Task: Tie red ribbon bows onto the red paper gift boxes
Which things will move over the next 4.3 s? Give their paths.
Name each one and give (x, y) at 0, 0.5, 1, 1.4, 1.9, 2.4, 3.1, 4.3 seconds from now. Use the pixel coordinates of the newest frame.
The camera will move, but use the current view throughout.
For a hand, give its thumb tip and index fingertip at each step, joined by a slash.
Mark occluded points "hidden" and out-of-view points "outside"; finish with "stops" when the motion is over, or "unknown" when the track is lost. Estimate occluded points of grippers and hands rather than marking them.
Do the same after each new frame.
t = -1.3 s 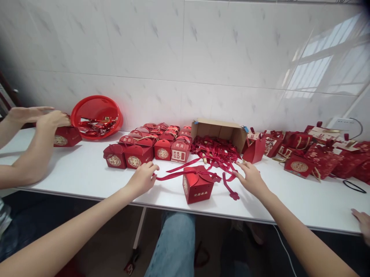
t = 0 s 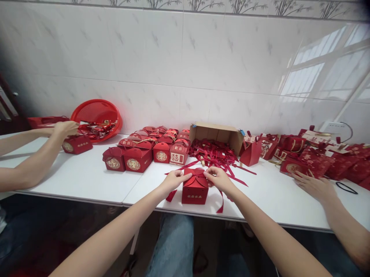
red satin ribbon: (196, 176) (196, 179) (203, 176) (201, 174) (195, 175) (195, 174) (195, 166) (197, 170)
left hand: (194, 174)/(181, 180) (189, 176)/(179, 180) (199, 177)/(195, 172) (196, 173)/(197, 174) (187, 174)/(182, 174) (189, 172)/(180, 179) (196, 160)/(198, 160) (194, 177)/(194, 173)
right hand: (204, 171)/(207, 176) (206, 177)/(211, 181) (206, 171)/(204, 173) (201, 178)/(198, 173) (198, 174)/(198, 176) (198, 167)/(198, 171) (196, 176)/(191, 177) (198, 174)/(197, 169)

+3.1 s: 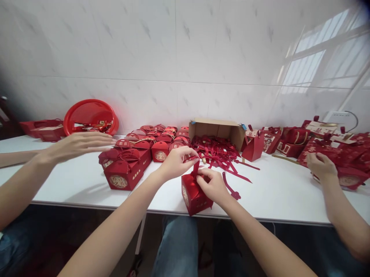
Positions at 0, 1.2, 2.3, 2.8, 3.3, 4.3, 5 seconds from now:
red satin ribbon: (196, 166) (198, 170) (196, 176) (197, 179) (197, 179) (192, 180) (197, 180)
left hand: (197, 159)/(199, 160) (196, 177)/(195, 173) (192, 174)/(193, 170) (193, 178)/(195, 178) (191, 177)/(194, 178) (193, 174)/(190, 180) (196, 173)/(193, 177)
right hand: (197, 177)/(192, 178) (199, 174)/(198, 170) (197, 173)/(194, 176) (205, 178)/(202, 172) (200, 174)/(199, 173) (204, 184)/(189, 185) (205, 177)/(199, 178)

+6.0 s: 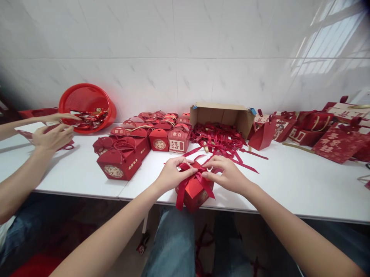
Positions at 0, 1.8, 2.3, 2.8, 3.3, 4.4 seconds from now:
red paper gift box: (193, 190) (200, 184) (198, 191) (195, 192) stops
left hand: (199, 169)/(191, 172) (198, 169)/(190, 172) (201, 177)/(200, 175) (201, 175)/(200, 174) (204, 172)/(200, 176) (200, 178)/(191, 180)
right hand: (202, 174)/(202, 170) (209, 170)/(206, 167) (207, 175)/(206, 173) (198, 174)/(206, 175) (200, 174)/(209, 179) (197, 172)/(213, 176)

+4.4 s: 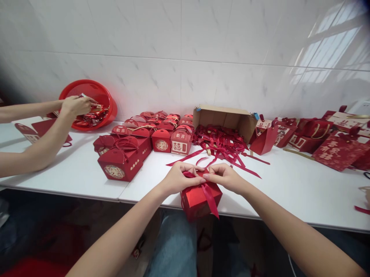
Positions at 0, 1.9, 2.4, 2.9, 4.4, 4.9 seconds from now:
red gift box with cord handle: (120, 162) (120, 162) (116, 161) (163, 178) (175, 183) (178, 179)
left hand: (206, 182)/(196, 184) (171, 178)/(170, 166) (129, 162)/(94, 149) (164, 181)/(149, 164) (172, 187)/(169, 177) (176, 188)/(159, 165)
right hand: (203, 176)/(218, 180) (270, 180)/(276, 173) (271, 184)/(276, 173) (271, 184)/(277, 173) (264, 182)/(262, 185) unknown

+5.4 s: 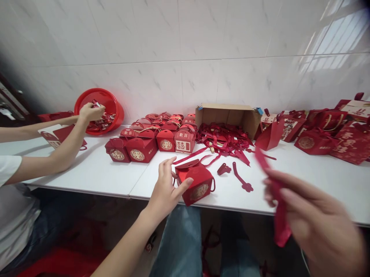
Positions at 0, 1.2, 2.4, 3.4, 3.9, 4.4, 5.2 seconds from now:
red satin ribbon: hidden (213, 195) (205, 181) (204, 174) (199, 171) (198, 169) (202, 167)
left hand: (187, 176)/(177, 158) (191, 167)/(194, 169) (181, 167)/(179, 162) (172, 167)/(173, 169) (159, 172)/(156, 167) (176, 175)/(179, 170) (159, 161)/(160, 165)

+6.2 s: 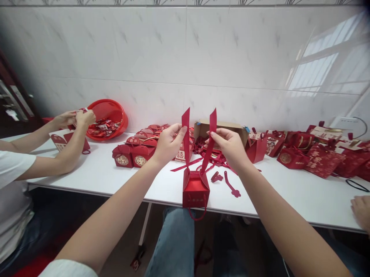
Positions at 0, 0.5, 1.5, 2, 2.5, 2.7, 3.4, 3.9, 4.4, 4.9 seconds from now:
red satin ribbon: (199, 169) (205, 160) (194, 155) (195, 150) (194, 176) (194, 178) (192, 178) (194, 179) (197, 178) (201, 175)
left hand: (188, 127)/(186, 138) (201, 131)/(195, 141) (194, 147)/(196, 151) (195, 155)/(196, 151) (150, 182)/(146, 180) (154, 191)/(148, 194) (187, 180)/(179, 176) (185, 176)/(174, 181) (186, 176)/(181, 172) (196, 172)/(196, 172)
right hand: (210, 131)/(208, 134) (200, 129)/(200, 138) (203, 148)/(195, 149) (204, 148)/(196, 143) (237, 174)/(238, 185) (235, 177)/(237, 178) (198, 178)/(202, 173) (204, 176)/(211, 183) (211, 176)/(208, 177) (205, 175)/(207, 172)

